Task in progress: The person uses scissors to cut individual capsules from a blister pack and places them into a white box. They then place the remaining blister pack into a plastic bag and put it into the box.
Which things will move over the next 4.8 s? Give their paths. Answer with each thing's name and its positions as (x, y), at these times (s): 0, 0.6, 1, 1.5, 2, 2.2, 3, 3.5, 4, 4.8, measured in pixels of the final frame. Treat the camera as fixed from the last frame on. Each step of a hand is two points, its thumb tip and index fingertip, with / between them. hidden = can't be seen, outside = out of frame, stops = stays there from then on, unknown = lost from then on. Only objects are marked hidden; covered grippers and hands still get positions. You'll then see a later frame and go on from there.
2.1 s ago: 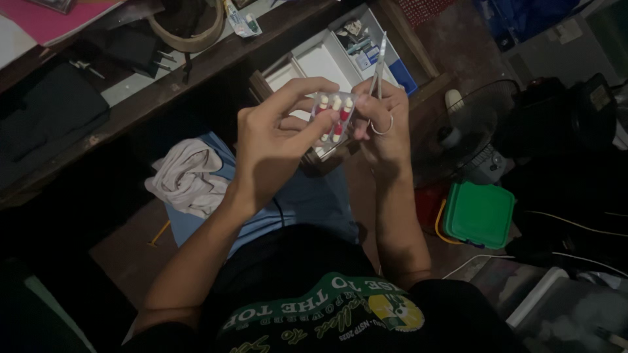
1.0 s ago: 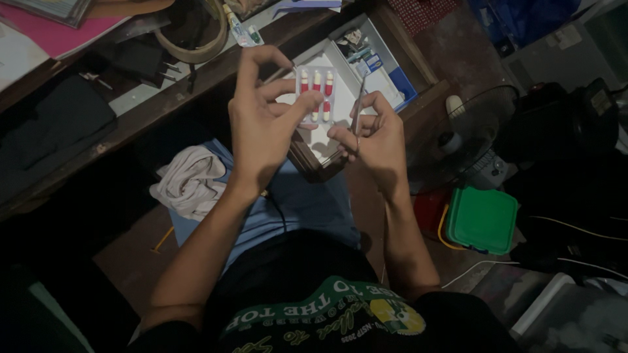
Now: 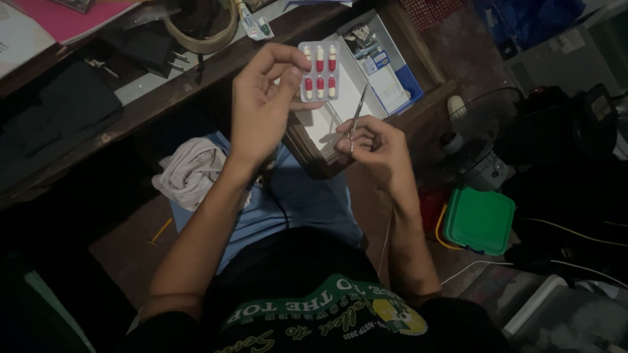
blister pack of red and cream capsules: (319, 72) (327, 71) (325, 89) (336, 121) (339, 122) (340, 122) (339, 121) (340, 121) (344, 119) (338, 113)
small metal scissors: (356, 118) (353, 128) (353, 131) (367, 144) (370, 145) (369, 145) (368, 146) (369, 147) (371, 145) (366, 149)
left hand: (298, 67)/(306, 61) (306, 76)/(312, 63) (314, 119)/(285, 72) (345, 142)/(322, 92) (347, 141)/(329, 88) (347, 140)/(334, 90) (348, 140)/(338, 80) (346, 141)/(338, 82) (353, 141)/(349, 78) (335, 135)/(352, 74)
right hand: (339, 144)/(340, 130) (329, 151)/(332, 144) (331, 159)/(333, 149) (340, 154)/(339, 139) (349, 165)/(342, 138) (348, 165)/(341, 140) (349, 163)/(343, 139) (350, 161)/(344, 139) (352, 158)/(347, 141) (354, 167)/(356, 169)

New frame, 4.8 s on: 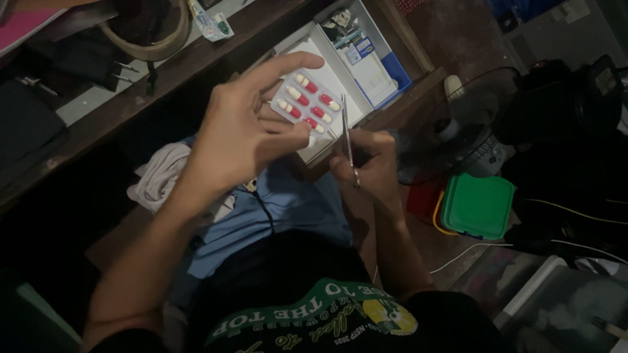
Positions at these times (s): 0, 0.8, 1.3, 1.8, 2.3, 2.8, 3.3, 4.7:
blister pack of red and cream capsules: (306, 104) (301, 86) (298, 76) (291, 83) (316, 80) (307, 106) (316, 108) (298, 112)
small metal scissors: (347, 137) (339, 135) (328, 119) (343, 96) (352, 79) (356, 117) (353, 120) (329, 130)
left hand: (305, 128)/(317, 59) (292, 104)/(325, 42) (286, 95)/(325, 36) (277, 104)/(300, 16) (298, 92)/(310, 30) (329, 110)/(327, 72) (335, 106)/(335, 79) (327, 106)/(329, 106)
right hand: (335, 158)/(338, 159) (327, 150)/(330, 154) (313, 130)/(328, 149) (321, 108)/(322, 106) (327, 96)/(327, 98) (336, 150)/(330, 128) (326, 151)/(327, 122) (313, 160)/(314, 149)

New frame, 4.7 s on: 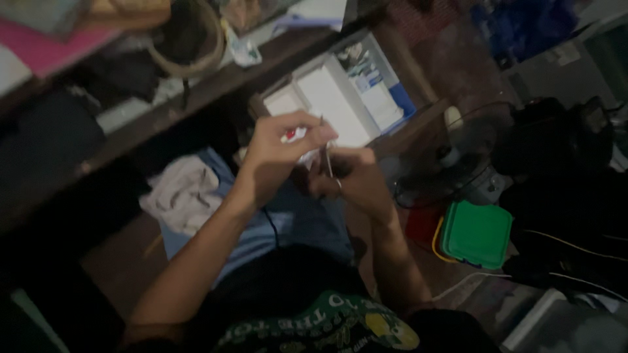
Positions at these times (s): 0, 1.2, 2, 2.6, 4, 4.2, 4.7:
blister pack of red and cream capsules: (299, 140) (286, 101) (251, 107) (272, 116) (284, 112) (298, 115) (319, 125)
small metal scissors: (328, 157) (333, 124) (294, 47) (315, 49) (364, 84) (357, 103) (361, 101)
left hand: (327, 135)/(328, 135) (297, 100)/(285, 55) (267, 128)/(235, 67) (284, 137)/(261, 79) (293, 140)/(270, 76) (307, 143)/(287, 80) (322, 147)/(297, 77)
right hand: (312, 184)/(314, 174) (341, 141)/(338, 120) (320, 48)/(306, 29) (331, 48)/(330, 38) (368, 97)/(367, 78) (351, 122)/(347, 103) (344, 121)/(345, 106)

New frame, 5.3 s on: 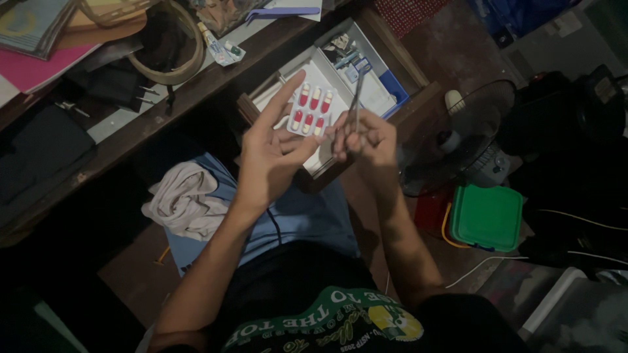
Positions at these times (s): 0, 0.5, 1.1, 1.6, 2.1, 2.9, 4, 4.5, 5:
blister pack of red and cream capsules: (310, 111) (310, 117) (307, 133) (296, 129) (302, 139) stops
small metal scissors: (353, 110) (342, 135) (345, 135) (342, 125) (339, 134) (335, 148) stops
left hand: (317, 137)/(298, 73) (322, 138)/(301, 82) (333, 126)/(326, 107) (322, 118)/(314, 103) (307, 131)/(306, 88) (314, 130)/(317, 104) stops
right hand: (348, 135)/(338, 127) (332, 155)/(330, 141) (333, 155)/(333, 140) (328, 155)/(327, 140) (332, 172)/(323, 149) (332, 184)/(321, 163) stops

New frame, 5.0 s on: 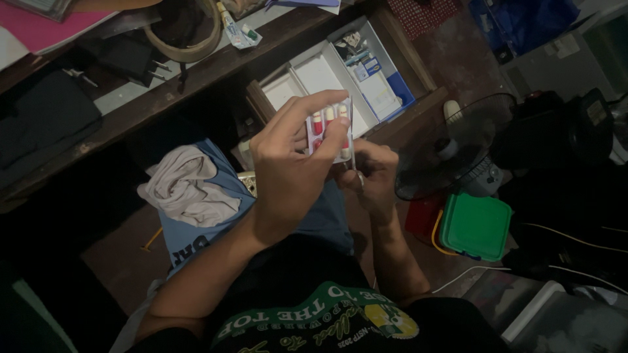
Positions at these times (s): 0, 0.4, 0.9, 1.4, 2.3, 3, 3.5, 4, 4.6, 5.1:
blister pack of red and cream capsules: (329, 130) (328, 131) (302, 107) (298, 116) (325, 121) (326, 122) (332, 119) (314, 116) (302, 112) (324, 120)
small metal scissors: (352, 145) (350, 146) (339, 122) (388, 103) (352, 131) (351, 132) (352, 141) (348, 144) (407, 91) outside
left hand: (343, 118)/(346, 95) (343, 117)/(345, 96) (305, 95)/(308, 65) (303, 109)/(309, 89) (336, 116)/(341, 95) (338, 114)/(341, 91) (344, 116)/(347, 95) (342, 114)/(344, 111) (314, 115)/(327, 84) (335, 126)/(341, 108)
right hand: (345, 174)/(332, 158) (342, 173)/(333, 160) (329, 148)/(327, 136) (382, 123)/(379, 106) (348, 164)/(339, 154) (347, 163)/(336, 150) (342, 156)/(341, 151) (346, 167)/(335, 158) (404, 101)/(406, 81) (408, 20)/(410, 9)

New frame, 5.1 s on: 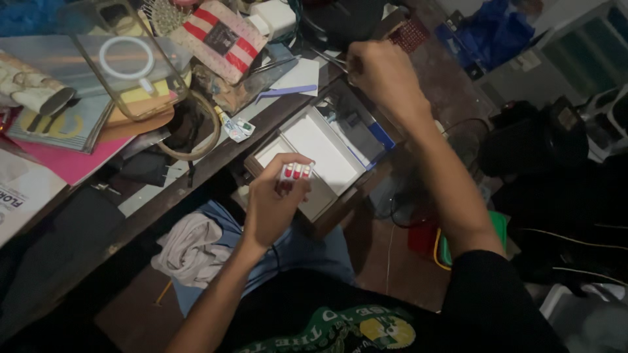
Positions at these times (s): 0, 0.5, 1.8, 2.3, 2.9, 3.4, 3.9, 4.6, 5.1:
blister pack of red and cream capsules: (295, 176) (286, 170) (282, 188) (278, 196) (291, 188) (302, 182) (241, 214) (256, 211) (264, 202)
small metal scissors: (337, 63) (317, 60) hidden hidden hidden hidden hidden hidden hidden
small silver and green foil packet: (239, 128) (239, 128) (239, 128) (256, 154) (293, 170) (322, 183) hidden hidden hidden
left hand: (305, 180)/(309, 163) (299, 174)/(287, 145) (284, 202)/(274, 176) (272, 206)/(269, 185) (282, 183)/(288, 168) (312, 182)/(313, 176) (256, 199)/(252, 199) (269, 200)/(264, 198) (274, 190)/(268, 189)
right hand: (355, 76)/(353, 67) (337, 70)/(339, 62) (277, 145)/(276, 135) (263, 143)/(268, 137) (356, 161)/(357, 157) (322, 182)/(322, 174) (314, 159)/(306, 150) (282, 155)/(281, 150) (289, 160)/(286, 135)

